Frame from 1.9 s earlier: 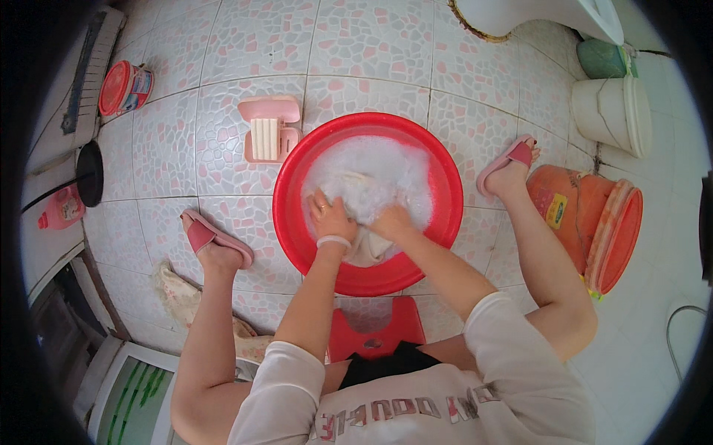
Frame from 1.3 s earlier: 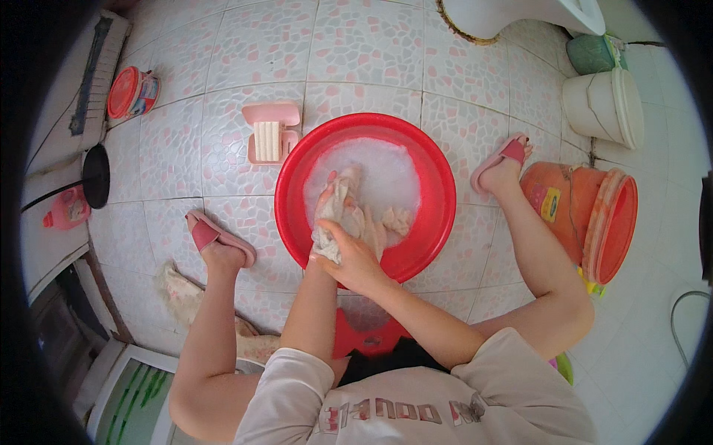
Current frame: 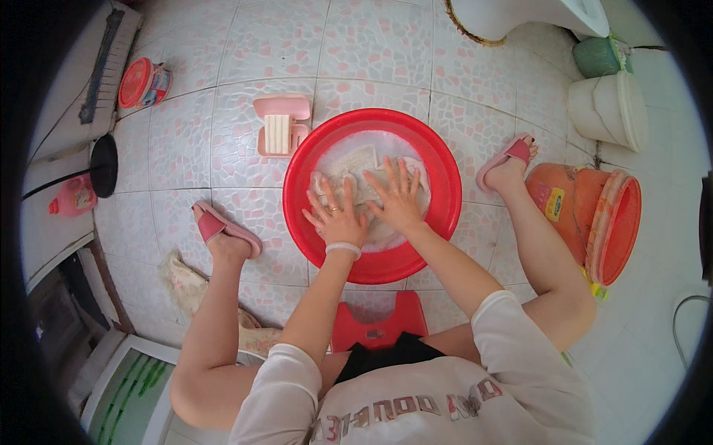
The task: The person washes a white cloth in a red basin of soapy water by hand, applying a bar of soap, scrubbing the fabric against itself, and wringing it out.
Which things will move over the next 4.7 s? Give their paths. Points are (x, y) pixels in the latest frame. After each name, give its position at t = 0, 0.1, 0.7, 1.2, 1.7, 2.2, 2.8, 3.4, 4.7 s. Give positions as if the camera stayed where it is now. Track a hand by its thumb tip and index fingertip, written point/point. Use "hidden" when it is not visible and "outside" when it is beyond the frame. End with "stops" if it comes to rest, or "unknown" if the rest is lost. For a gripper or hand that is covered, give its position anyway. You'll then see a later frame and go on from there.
white cloth: (365, 189) (367, 188) (373, 203) (358, 206) (369, 211) (382, 220) (364, 244) (377, 250) (351, 200)
left hand: (359, 215)/(347, 182) (362, 209)/(349, 177) (350, 202)/(346, 179) (338, 188)/(365, 184) (332, 203)/(358, 186) (346, 217)/(382, 201) (322, 211)/(374, 205) (351, 225)/(359, 206) (332, 174)/(328, 161)
right hand: (374, 195)/(374, 175) (370, 197)/(370, 177) (380, 202)/(388, 195) (363, 219)/(355, 205) (404, 193)/(399, 163) (420, 174)/(382, 172) (374, 252)/(375, 241) (398, 219)/(408, 225) (363, 166)/(369, 177)

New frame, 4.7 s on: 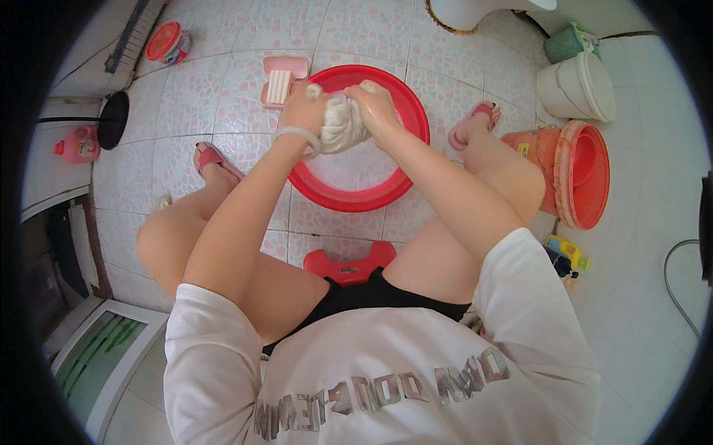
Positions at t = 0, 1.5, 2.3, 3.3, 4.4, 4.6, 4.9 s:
white cloth: (341, 120) (343, 143) (369, 148) (356, 130) (354, 172) (355, 163) (355, 150)
left hand: (328, 99)/(325, 93) (310, 151)/(318, 123) (343, 172)/(333, 121) (290, 122)/(302, 102) (323, 145)/(337, 146) (321, 134)/(338, 137) (323, 157)/(309, 137)
right hand: (352, 90)/(356, 100) (392, 164)/(393, 151) (375, 110)/(358, 124) (411, 100)/(409, 101) (387, 189)/(375, 175) (386, 152)/(373, 142) (379, 136)/(378, 120)

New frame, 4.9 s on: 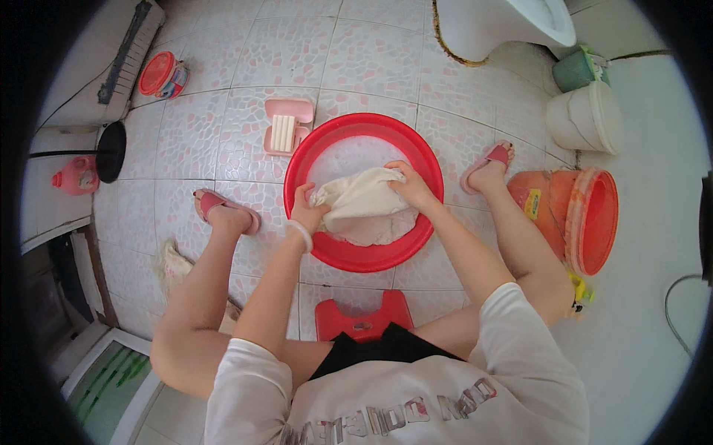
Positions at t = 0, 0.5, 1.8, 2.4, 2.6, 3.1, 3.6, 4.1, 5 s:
white cloth: (362, 200) (365, 216) (360, 204) (372, 209) (363, 213) (353, 216) (352, 218) (359, 212) (354, 218)
left hand: (329, 209)/(313, 185) (338, 211)/(326, 187) (330, 186)/(330, 183) (345, 224)/(321, 220) (334, 213)/(319, 211) (317, 190)/(339, 186) (347, 202)/(362, 199) (339, 216)/(319, 194) (315, 207)/(311, 198)
right hand: (387, 184)/(385, 166) (370, 202)/(367, 187) (384, 177)/(390, 175) (371, 188)/(360, 169) (373, 201)/(372, 181) (336, 221)/(329, 200) (352, 190)/(359, 198) (390, 190)/(401, 185) (394, 253)/(394, 248)

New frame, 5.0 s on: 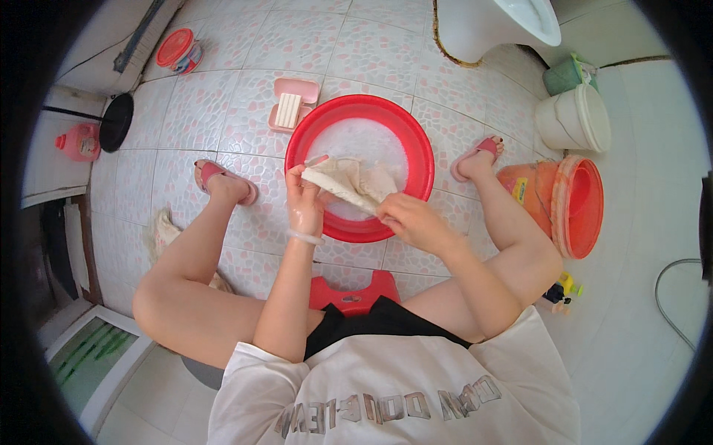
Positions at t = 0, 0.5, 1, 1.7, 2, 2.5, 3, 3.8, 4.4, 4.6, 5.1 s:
left hand: (313, 173)/(310, 166) (305, 177)/(319, 164) (321, 180)/(337, 165) (328, 171)/(333, 164) (327, 173)/(335, 165) (329, 174)/(337, 167) (329, 171)/(340, 166) (329, 171)/(335, 169) (320, 171)/(330, 168) (319, 172)/(328, 168) (332, 181)/(332, 176)
right hand: (387, 221)/(387, 214) (353, 226)/(354, 209) (340, 198)/(345, 187) (359, 187)/(359, 184) (366, 178)/(361, 179) (358, 186)/(362, 174) (360, 185)/(365, 172) (366, 177)/(366, 174) (379, 169)/(377, 167) (387, 165)/(385, 162) (395, 140)/(395, 138)

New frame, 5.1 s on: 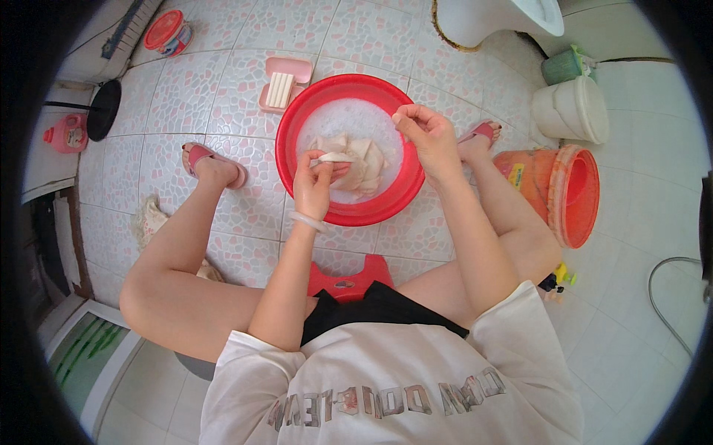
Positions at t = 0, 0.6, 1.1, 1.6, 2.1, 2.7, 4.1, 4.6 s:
white cloth: (350, 164) (351, 159) (342, 171) (334, 174) (334, 171) (341, 169) (390, 155) (394, 155)
left hand: (328, 160)/(328, 156) (336, 157)/(333, 151) (341, 166)/(340, 161) (341, 164)/(339, 159) (340, 162)/(339, 156) (333, 160)/(330, 154) (363, 166)/(342, 144) (375, 155)/(362, 147)
right hand: (397, 118)/(395, 116) (449, 60)/(446, 62) (447, 116)/(446, 119) (435, 159)/(435, 157) (447, 165)/(442, 162) (345, 180)/(334, 148) (437, 115)/(403, 116) (427, 118)/(396, 119)

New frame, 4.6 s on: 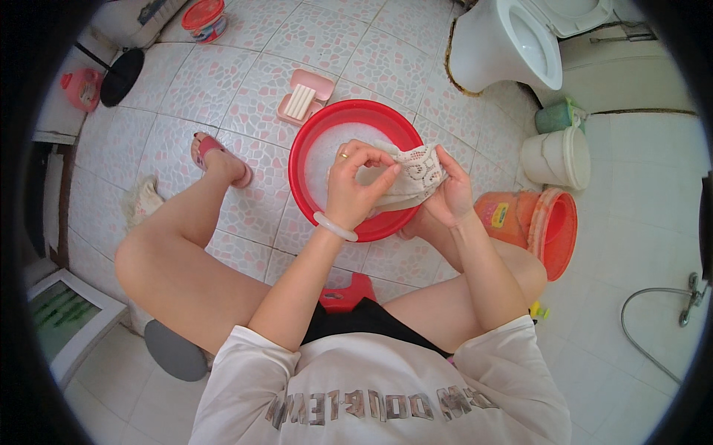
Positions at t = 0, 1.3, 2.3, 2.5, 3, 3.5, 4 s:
white cloth: (405, 178) (400, 189) (368, 188) (361, 187) (367, 187) stops
left hand: (395, 172)/(385, 164) (372, 156)/(378, 150) (354, 124)/(351, 121) (359, 115)/(357, 115) (379, 88)/(375, 88) (346, 103)/(362, 93) (349, 112)/(369, 101)
right hand: (441, 149)/(415, 146) (438, 169)/(417, 164) (397, 185)/(388, 188) (396, 180)/(398, 170) (386, 97)/(385, 95) (379, 107)/(381, 109) (401, 117)/(407, 116)

